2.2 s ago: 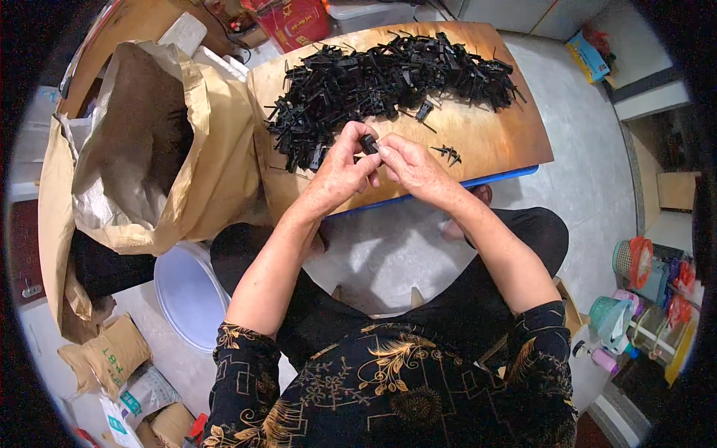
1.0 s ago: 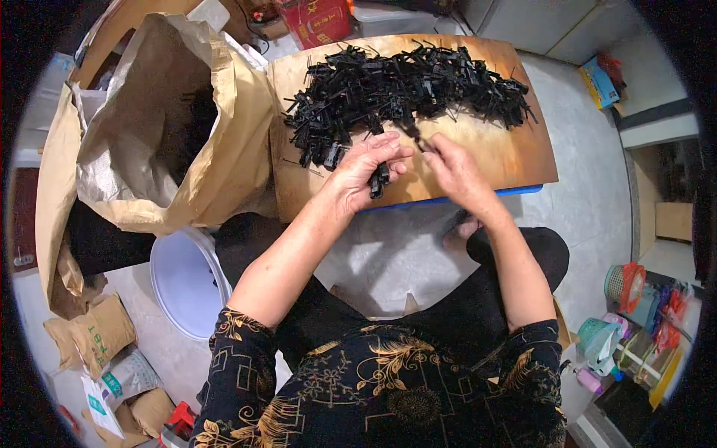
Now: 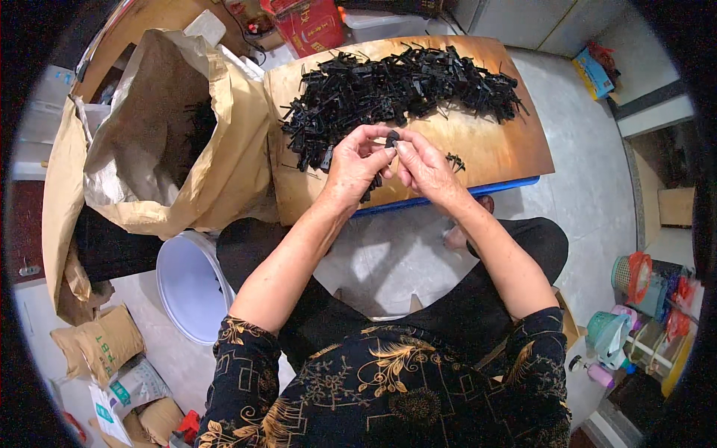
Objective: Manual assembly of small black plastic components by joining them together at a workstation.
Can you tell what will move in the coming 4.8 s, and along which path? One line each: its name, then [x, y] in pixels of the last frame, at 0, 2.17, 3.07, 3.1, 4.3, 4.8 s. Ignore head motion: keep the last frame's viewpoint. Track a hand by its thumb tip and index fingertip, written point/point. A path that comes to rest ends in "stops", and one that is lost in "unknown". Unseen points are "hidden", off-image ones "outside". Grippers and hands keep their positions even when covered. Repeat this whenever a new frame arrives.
small metal blade tool: hidden [405, 144] hidden hidden [408, 122] [408, 112]
black plastic part: [392, 139] [391, 157] [372, 154] [371, 152] hidden hidden
left hand: [395, 150]/[391, 135] [399, 173]/[397, 149] [382, 164]/[376, 149] [379, 164]/[373, 149] [301, 183]/[287, 149] [371, 163]/[338, 142]
right hand: [401, 143]/[389, 135] [395, 157]/[399, 161] [383, 159]/[386, 168] [381, 158]/[383, 167] [400, 131]/[403, 140] [412, 120]/[415, 135]

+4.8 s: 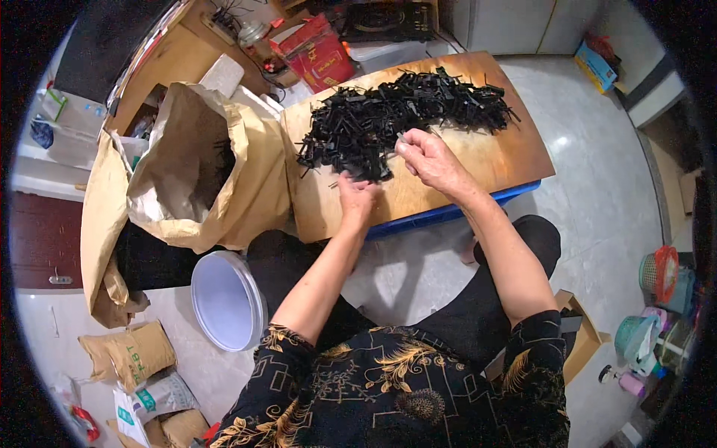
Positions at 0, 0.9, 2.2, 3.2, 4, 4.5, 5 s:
small metal blade tool: [400, 138] [411, 123] hidden [391, 146] [399, 150] [382, 161] [380, 148]
black plastic part: hidden [398, 145] [386, 144] [371, 140] [385, 166] [374, 161] [371, 150]
left hand: [384, 186]/[355, 169] [387, 150]/[390, 149] [387, 152]/[389, 136] [374, 147]/[371, 127] [396, 180]/[397, 153] [384, 169]/[381, 157] [376, 155]/[369, 143]
right hand: [404, 145]/[409, 157] [409, 127]/[405, 139] [393, 145]/[388, 142] [394, 150]/[392, 143] [389, 163]/[393, 168] [385, 163]/[385, 174] [381, 151]/[378, 155]

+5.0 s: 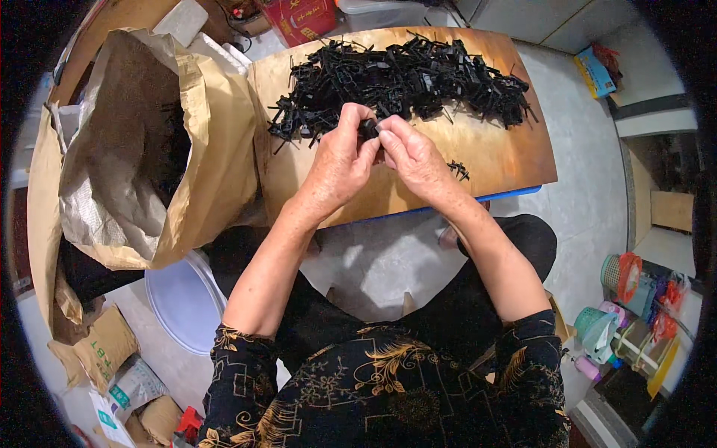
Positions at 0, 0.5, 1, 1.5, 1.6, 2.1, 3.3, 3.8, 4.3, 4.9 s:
small metal blade tool: [379, 128] [408, 117] [434, 108] [457, 101] [453, 104] hidden [408, 145] hidden hidden [432, 137]
black plastic part: [367, 130] [308, 136] hidden hidden hidden [358, 172] hidden hidden hidden [368, 177]
black plastic part: hidden hidden hidden [422, 177] [422, 177] [419, 177] [385, 147] [380, 146] [377, 142] [391, 141]
black plastic part: hidden hidden hidden [428, 137] [441, 154] [441, 154] [441, 154] [441, 154] [441, 154] hidden
left hand: [375, 138]/[368, 122] [295, 102]/[304, 118] [391, 174]/[400, 168] [400, 163]/[411, 148] [398, 155]/[405, 141] [370, 144]/[370, 133] [397, 159]/[393, 134] [392, 160]/[386, 138] [384, 152]/[377, 130] [388, 136]/[393, 111]
right hand: [381, 133]/[374, 136] [406, 161]/[415, 145] [406, 150]/[417, 136] [436, 110]/[441, 97] [437, 111]/[439, 100] [431, 171]/[426, 158] [415, 151]/[408, 151] [395, 152]/[392, 160] [389, 147]/[386, 145] [422, 146]/[413, 144]

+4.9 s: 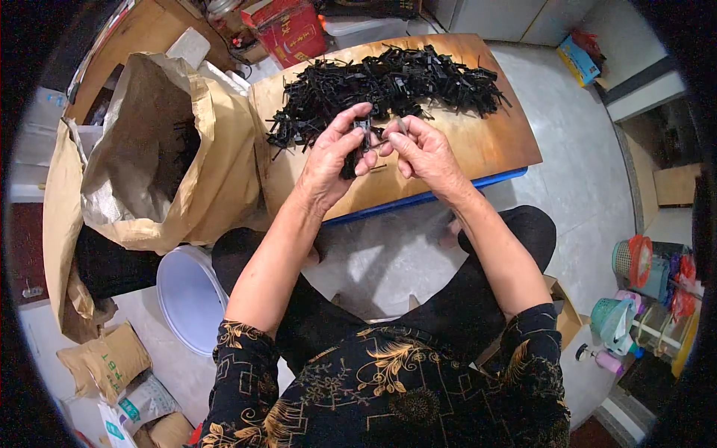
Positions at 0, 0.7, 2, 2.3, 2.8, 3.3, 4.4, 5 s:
small metal blade tool: [401, 125] [393, 125] hidden hidden [421, 113] [396, 121] hidden hidden
black plastic part: [350, 166] hidden hidden [334, 161] [361, 188] hidden hidden hidden
black plastic part: [362, 130] [376, 143] [362, 130] [339, 146] hidden hidden hidden hidden
black plastic part: hidden hidden hidden [419, 145] [399, 140] [387, 120] [373, 127] [374, 129]
left hand: [361, 128]/[367, 109] [377, 150]/[384, 129] [360, 139]/[362, 115] [345, 122]/[346, 119] [373, 132]/[374, 144] [397, 142]/[384, 118] [377, 140]/[371, 127] [371, 141]/[370, 124]
right hand: [392, 134]/[386, 134] [379, 135]/[377, 135] [369, 134]/[361, 133] [427, 147]/[433, 139] [410, 124]/[415, 126] [392, 130]/[391, 136] [382, 134]/[370, 130] [376, 133]/[369, 140]

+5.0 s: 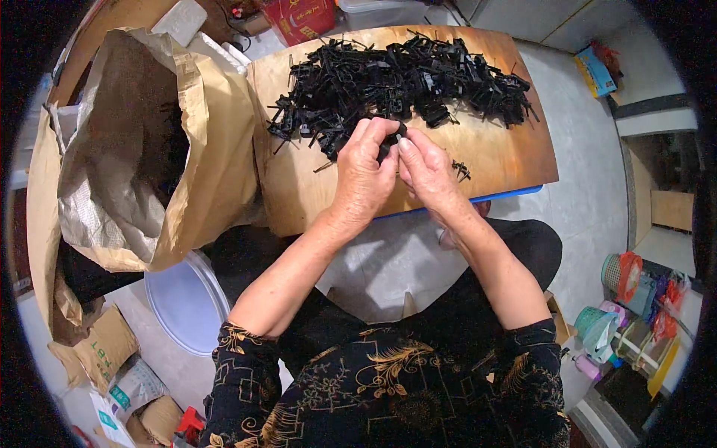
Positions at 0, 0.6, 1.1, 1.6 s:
small metal blade tool: hidden [399, 133] [437, 129] [420, 144]
black plastic part: [398, 132] [383, 119] [403, 147] [401, 159]
left hand: [393, 147]/[396, 128] [383, 133]/[377, 110] [395, 149]/[402, 130] [411, 173]/[409, 145]
right hand: [401, 139]/[390, 144] [406, 144]/[399, 139] [424, 141]/[418, 138] [406, 157]/[404, 161]

